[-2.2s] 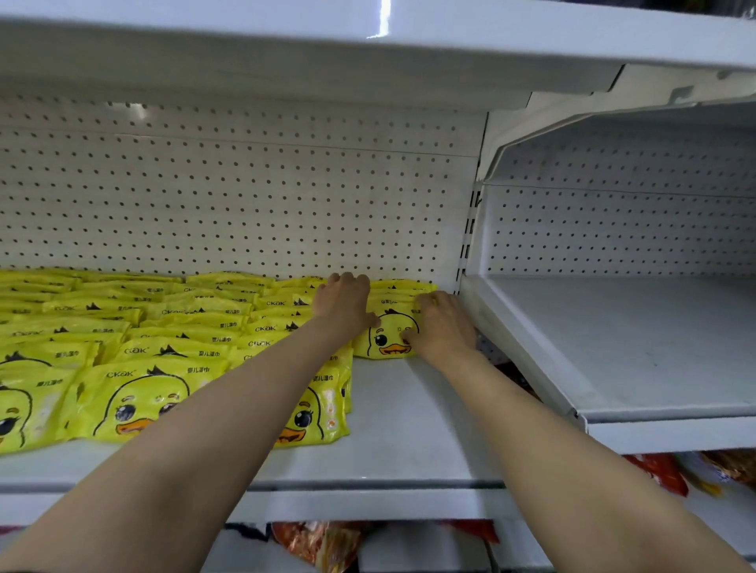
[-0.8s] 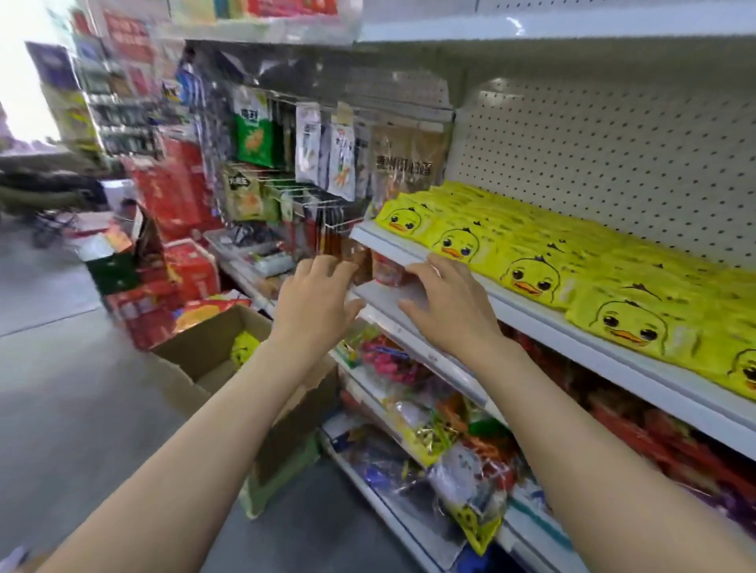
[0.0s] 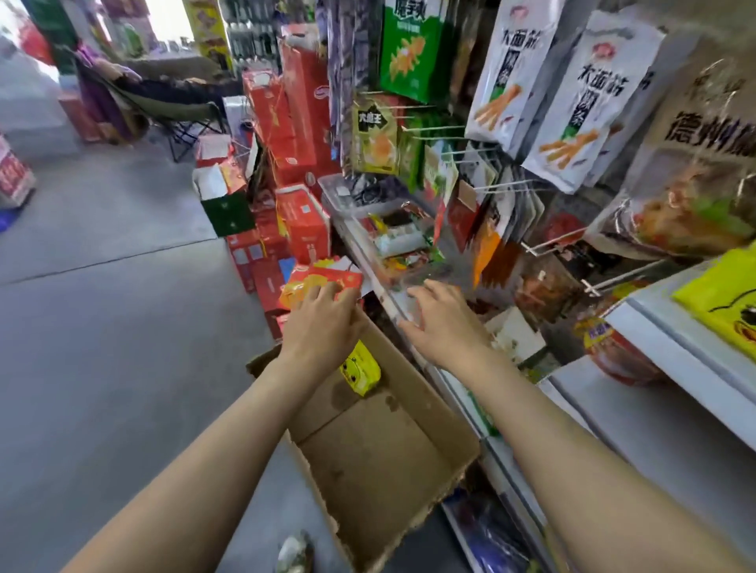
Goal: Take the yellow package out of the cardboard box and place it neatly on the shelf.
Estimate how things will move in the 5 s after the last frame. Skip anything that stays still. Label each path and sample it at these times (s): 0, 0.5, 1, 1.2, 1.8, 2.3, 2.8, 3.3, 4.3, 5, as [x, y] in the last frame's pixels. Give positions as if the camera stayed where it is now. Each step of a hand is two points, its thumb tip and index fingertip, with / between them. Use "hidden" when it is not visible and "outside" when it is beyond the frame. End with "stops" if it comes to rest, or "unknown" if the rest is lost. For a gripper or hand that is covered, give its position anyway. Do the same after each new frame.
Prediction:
yellow duck wipes pack: [358, 371] [358, 371] [358, 371] [349, 377] [318, 414] [315, 410] [355, 457] outside hidden hidden
yellow duck wipes pack: hidden hidden hidden [357, 354] [352, 355] [357, 387] [423, 455] outside hidden hidden
left hand: [362, 321]/[354, 296] [345, 346]/[347, 333] [347, 365]/[354, 346] [341, 370]/[349, 363] [328, 397]/[323, 399] [323, 397]/[319, 394] [369, 432]/[373, 422] outside unknown
right hand: [399, 316]/[412, 287] [360, 356]/[371, 351] [364, 364]/[374, 360] [361, 363]/[370, 360] [360, 372]/[364, 367] [366, 395]/[371, 394] [444, 479]/[431, 452] outside unknown

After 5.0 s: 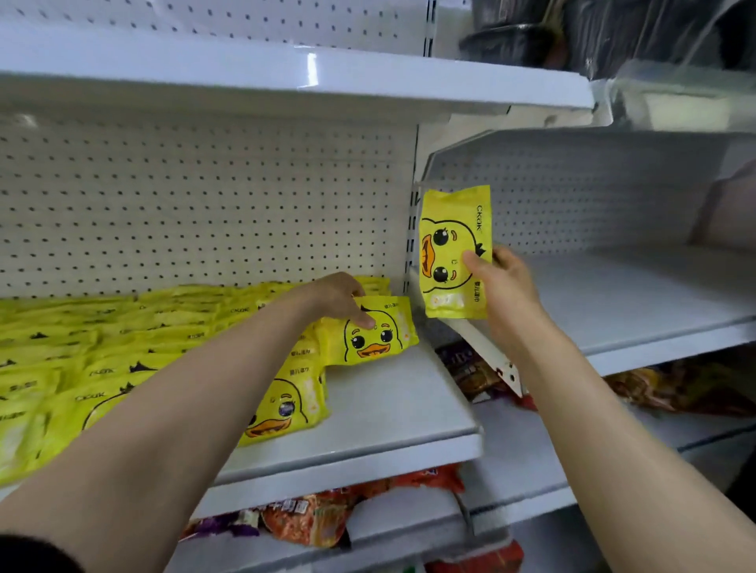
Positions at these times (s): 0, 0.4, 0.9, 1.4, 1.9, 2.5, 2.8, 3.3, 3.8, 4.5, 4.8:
yellow duck wipes pack: [455, 253] [445, 253] [409, 269] [371, 342] [369, 346] [376, 342] stops
left hand: [377, 325]/[363, 298] [369, 329]/[360, 298] [354, 300]/[344, 283] [366, 336]/[360, 310] [352, 340]/[339, 315] [314, 329]/[299, 287] [181, 363]/[149, 322] outside unknown
right hand: [464, 257]/[465, 246] [453, 258]/[453, 247] [418, 268]/[419, 257] [367, 339]/[359, 324] [369, 346]/[365, 313] [334, 312]/[332, 281] [225, 336]/[224, 298] outside unknown

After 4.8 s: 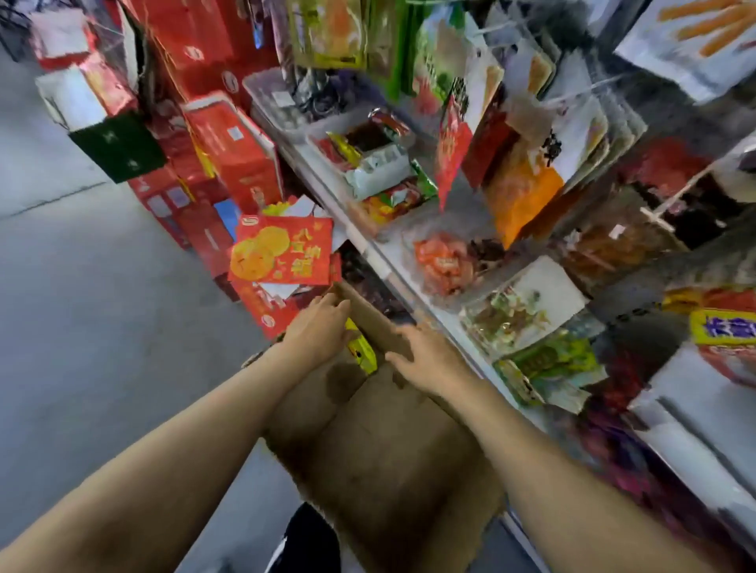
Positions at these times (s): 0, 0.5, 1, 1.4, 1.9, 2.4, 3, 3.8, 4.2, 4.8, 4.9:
yellow duck wipes pack: [360, 347] [355, 336] [352, 360] [362, 384] [402, 410] outside hidden hidden hidden hidden hidden
left hand: [357, 335]/[348, 313] [333, 337]/[329, 314] [334, 343]/[323, 331] [338, 340]/[323, 333] [336, 340]/[323, 328] outside unknown
right hand: [386, 354]/[395, 334] [352, 354]/[366, 351] [363, 363]/[361, 364] [368, 383]/[368, 379] [409, 420]/[411, 410] outside unknown

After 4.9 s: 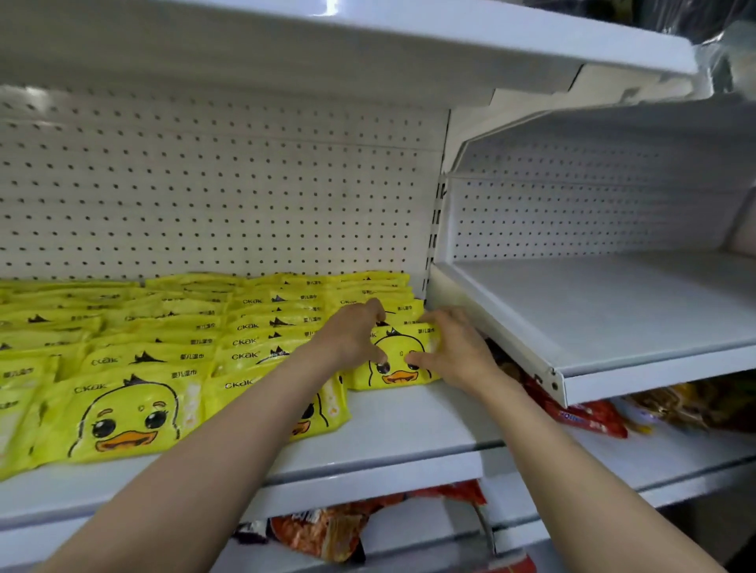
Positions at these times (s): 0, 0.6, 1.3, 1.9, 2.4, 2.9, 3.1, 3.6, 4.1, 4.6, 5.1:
left hand: [386, 362]/[381, 317] [372, 357]/[366, 316] outside outside outside outside outside outside outside outside outside
right hand: [406, 358]/[419, 320] [395, 355]/[400, 310] outside outside outside outside outside outside outside outside outside

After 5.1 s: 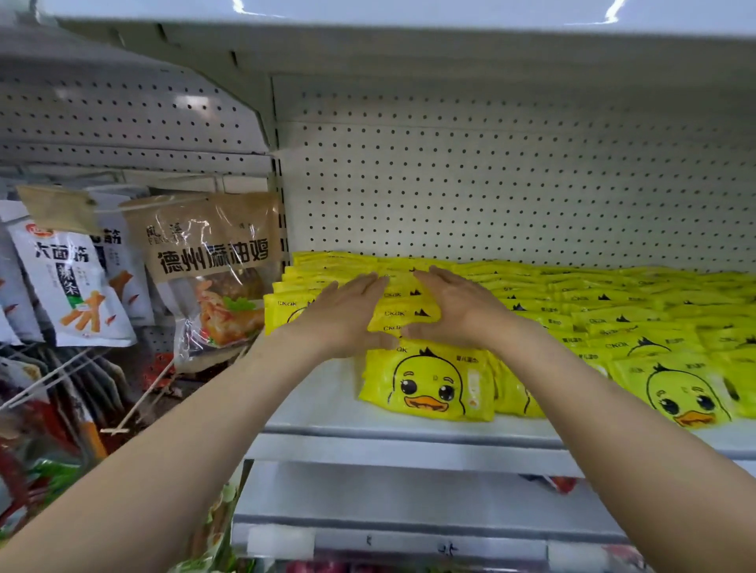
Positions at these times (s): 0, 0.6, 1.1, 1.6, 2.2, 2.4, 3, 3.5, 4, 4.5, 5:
row of yellow duck wipes packs: [293, 313] [293, 313] [293, 313] [293, 313] [293, 313] [293, 313] [318, 324] [310, 323] stops
row of yellow duck wipes packs: [428, 380] [432, 362] [428, 351] [425, 327] [423, 327] [423, 328] [420, 333] stops
row of yellow duck wipes packs: [526, 384] [526, 384] [526, 384] [526, 384] [526, 384] [526, 384] [526, 384] [526, 384] [526, 384] [526, 384] [556, 381]
left hand: [396, 339]/[387, 270] [429, 393]/[430, 296] [418, 387]/[424, 283] [416, 353]/[414, 264] [411, 351]/[415, 268] [410, 352]/[415, 270] [344, 347]/[343, 254] [294, 353]/[307, 267] [293, 353]/[306, 263] [502, 372]/[493, 276] [537, 413]/[528, 305]
right hand: [400, 331]/[416, 264] [445, 386]/[440, 294] [432, 379]/[434, 288] [425, 348]/[431, 269] [425, 349]/[430, 272] [426, 351]/[430, 274] [385, 337]/[405, 256] [315, 347]/[330, 271] [317, 332]/[338, 263] [497, 337]/[503, 269] [562, 412]/[542, 314]

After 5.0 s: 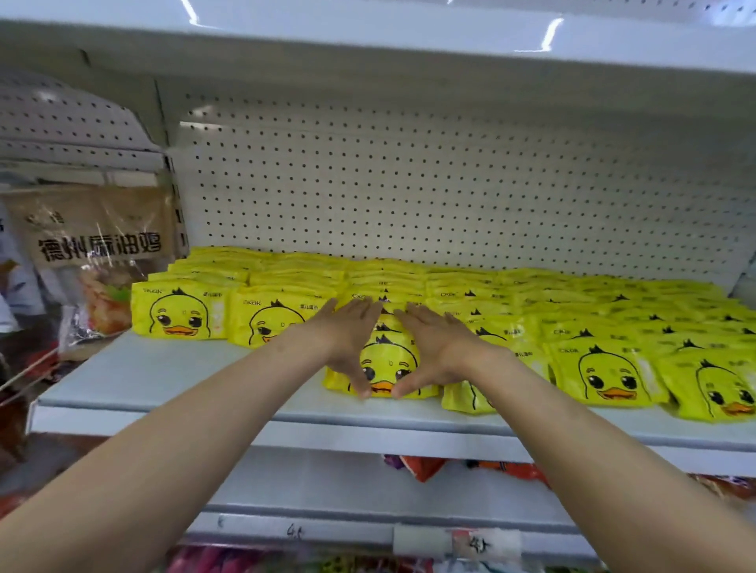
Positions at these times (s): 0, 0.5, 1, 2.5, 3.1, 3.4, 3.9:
row of yellow duck wipes packs: [384, 364] [384, 325] [388, 325] [373, 325] stops
row of yellow duck wipes packs: [487, 384] [487, 384] [487, 384] [487, 384] [499, 359] [493, 354] [480, 328]
left hand: [368, 395]/[381, 296] [374, 351]/[380, 269] [378, 354]/[377, 266] [493, 396]/[488, 307] [485, 392]/[485, 298] [480, 383]/[476, 291] [464, 349]/[465, 269]
right hand: [392, 394]/[396, 306] [390, 351]/[390, 273] [405, 356]/[401, 272] [492, 369]/[485, 293] [510, 391]/[494, 298] [498, 381]/[489, 291] [480, 352]/[483, 274]

